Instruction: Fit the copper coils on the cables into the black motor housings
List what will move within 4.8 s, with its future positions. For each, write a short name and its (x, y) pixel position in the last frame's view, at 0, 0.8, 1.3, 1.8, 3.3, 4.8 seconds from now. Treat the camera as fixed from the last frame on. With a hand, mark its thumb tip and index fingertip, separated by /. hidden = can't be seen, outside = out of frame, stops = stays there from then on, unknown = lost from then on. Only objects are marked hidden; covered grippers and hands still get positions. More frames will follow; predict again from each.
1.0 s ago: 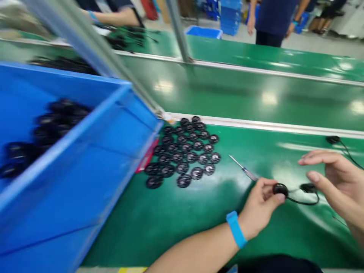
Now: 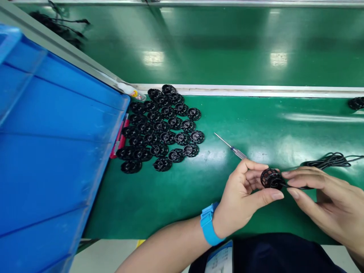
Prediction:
black motor housing with cable: (271, 179) (271, 178) (268, 178) (267, 182) (272, 192) (262, 169)
left hand: (288, 199)/(265, 175) (284, 194)/(272, 169) (278, 189)/(269, 173) (278, 197)/(266, 177) (287, 210)/(275, 186) (267, 180)/(267, 162)
right hand: (290, 189)/(290, 188) (288, 188)/(288, 187) (284, 186)/(284, 187) (282, 190)/(282, 190) (288, 200)/(292, 206) (275, 212)/(271, 173)

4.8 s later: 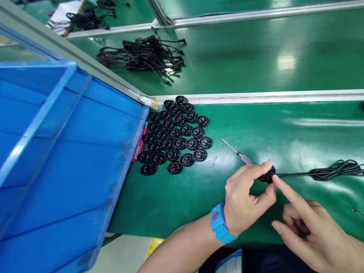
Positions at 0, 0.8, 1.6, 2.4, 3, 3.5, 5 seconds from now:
black motor housing with cable: (267, 174) (274, 181) (270, 179) (271, 183) (273, 184) stops
small clear-handled screwdriver: (238, 154) (238, 154) (238, 154) (238, 154) (238, 154) (238, 154) (324, 165)
left hand: (274, 184)/(273, 167) (285, 199)/(284, 174) (279, 196)/(281, 171) (276, 199)/(282, 176) (274, 200)/(282, 179) (280, 198)/(282, 174) (282, 203)/(282, 174)
right hand: (281, 217)/(276, 177) (281, 197)/(277, 183) (282, 196)/(279, 184) (286, 200)/(277, 190) (284, 198)/(276, 186) (285, 200)/(286, 183) (344, 166)/(335, 161)

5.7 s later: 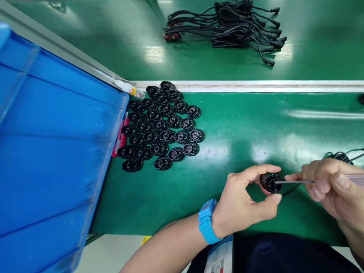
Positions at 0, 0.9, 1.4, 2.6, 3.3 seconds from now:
small clear-handled screwdriver: (324, 180) (323, 186) (321, 192) hidden (317, 221)
left hand: (279, 200)/(280, 172) (276, 195)/(278, 170) (276, 195)/(276, 167) stops
right hand: (332, 178)/(320, 194) (307, 185)/(307, 200) (319, 196)/(310, 206) unknown

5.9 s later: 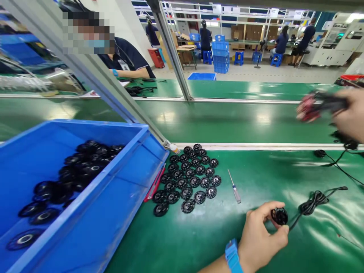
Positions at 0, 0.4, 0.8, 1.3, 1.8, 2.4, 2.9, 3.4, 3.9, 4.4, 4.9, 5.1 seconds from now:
black motor housing with cable: (279, 216) (273, 209) (272, 203) (270, 202) (268, 202) (272, 212) (270, 218) (270, 220) (272, 221) (269, 218) (272, 224) (272, 224)
left hand: (285, 233)/(285, 209) (280, 224)/(278, 200) (280, 217)/(274, 194) (281, 214)/(272, 192) (282, 213)/(264, 198) (291, 229)/(276, 204) (294, 229)/(280, 215) (296, 232)/(277, 218) (297, 232)/(277, 220) (293, 230)/(276, 218) (295, 232)/(278, 222) (295, 231)/(277, 222)

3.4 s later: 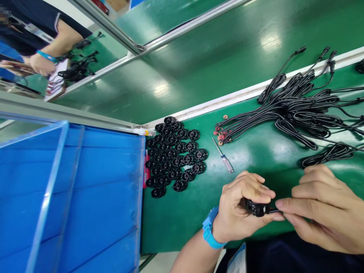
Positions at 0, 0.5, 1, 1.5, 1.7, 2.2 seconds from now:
left hand: (295, 226)/(266, 207) (296, 226)/(266, 211) (290, 219)/(264, 208) (293, 223)/(266, 215) (292, 222)/(265, 214) (293, 224)/(269, 211)

